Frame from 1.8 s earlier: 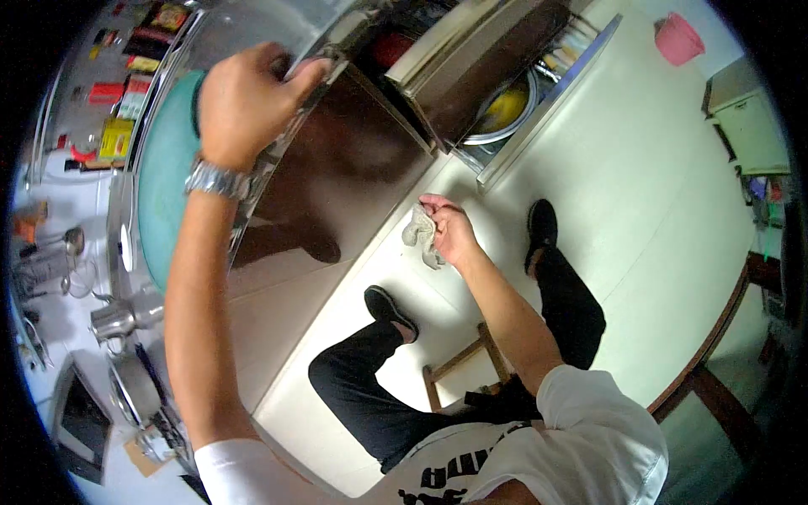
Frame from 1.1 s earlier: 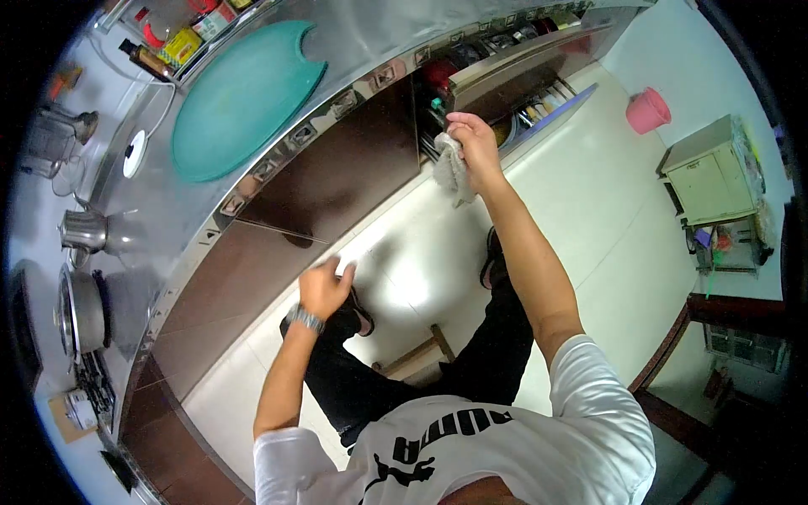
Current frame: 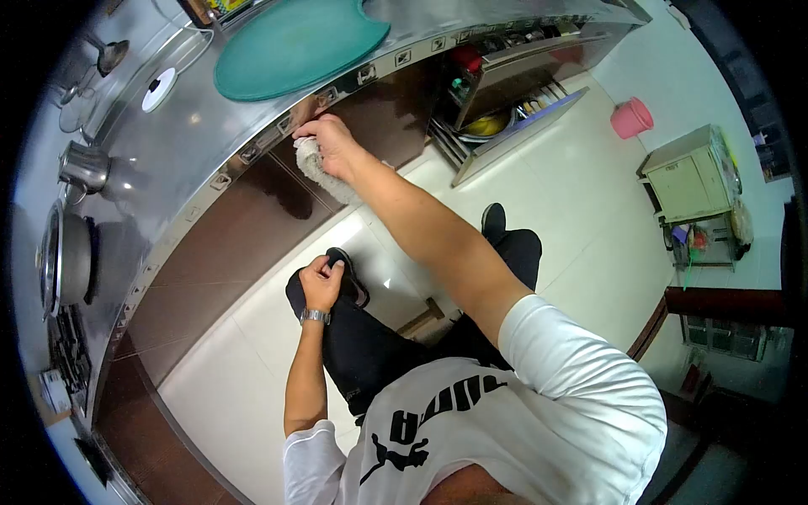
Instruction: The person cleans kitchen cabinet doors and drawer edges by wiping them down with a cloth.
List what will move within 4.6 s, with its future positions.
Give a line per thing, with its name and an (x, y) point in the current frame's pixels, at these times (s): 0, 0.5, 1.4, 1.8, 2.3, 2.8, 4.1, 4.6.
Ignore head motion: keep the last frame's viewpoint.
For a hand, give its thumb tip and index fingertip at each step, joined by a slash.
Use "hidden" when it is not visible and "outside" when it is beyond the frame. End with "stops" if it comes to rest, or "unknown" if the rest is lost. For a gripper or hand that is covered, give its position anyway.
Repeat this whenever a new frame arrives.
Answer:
off-white cleaning cloth: (318, 169) (301, 185) (474, 231) (504, 193) (528, 113) (539, 160) (490, 158) (474, 125)
glossy brown cabinet door: (369, 133) (367, 133) (435, 147) (441, 147) (460, 149) (470, 149) (484, 162) (484, 162)
left hand: (340, 262)/(331, 274) (343, 261)/(335, 263) (461, 252)/(428, 214) (471, 235)/(450, 213) (505, 232)/(483, 208) (509, 241)/(499, 211) (482, 133)/(488, 139) (450, 92)/(445, 94)
right hand: (297, 131)/(302, 126) (298, 133)/(298, 134) (470, 201)/(454, 190) (506, 133)/(498, 118) (556, 77)/(550, 63) (559, 122)/(554, 99) (518, 128)/(511, 122) (506, 98)/(505, 103)

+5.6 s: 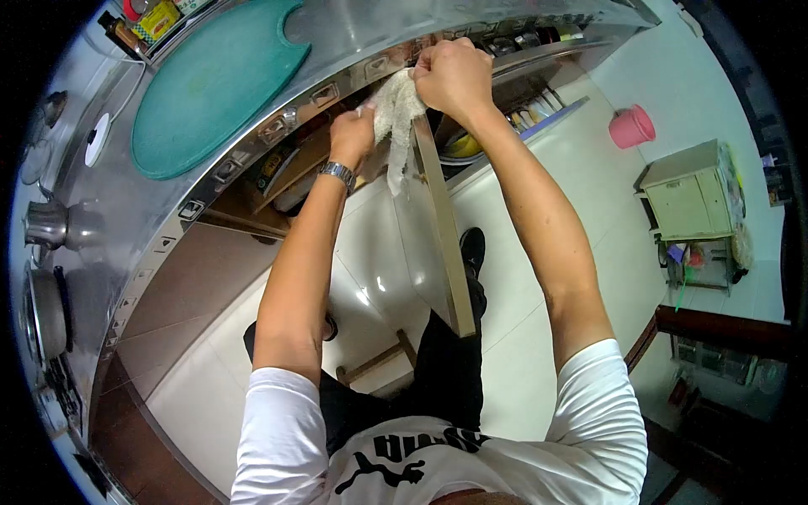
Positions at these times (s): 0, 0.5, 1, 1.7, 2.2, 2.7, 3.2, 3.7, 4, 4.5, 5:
off-white cleaning cloth: (396, 116) (410, 143) (377, 225) (421, 161) (412, 132) (416, 132) (416, 143) (418, 135) (408, 131) (421, 145) (413, 135)
brown drawer with metal top edge: (515, 73) (515, 73) (505, 79) (474, 62) (474, 62) (474, 62) (474, 62) (474, 62) hidden hidden hidden
left hand: (373, 103)/(367, 125) (382, 149)/(380, 175) (391, 168)/(386, 192) (396, 91)/(412, 110) (385, 85)/(391, 98) (396, 94)/(402, 114) (396, 112)/(406, 129) (395, 113)/(406, 132) (390, 66)/(394, 73) (401, 123)/(414, 142) (391, 117)/(398, 139)
right hand: (427, 69)/(427, 66) (445, 109)/(443, 104) (462, 95)/(478, 71) (444, 164)/(428, 156) (429, 77)/(427, 82) (439, 102)/(437, 106) (437, 116)/(434, 121) (435, 113)/(430, 117) (427, 64)/(424, 65) (441, 124)/(435, 125) (435, 115)/(431, 120)

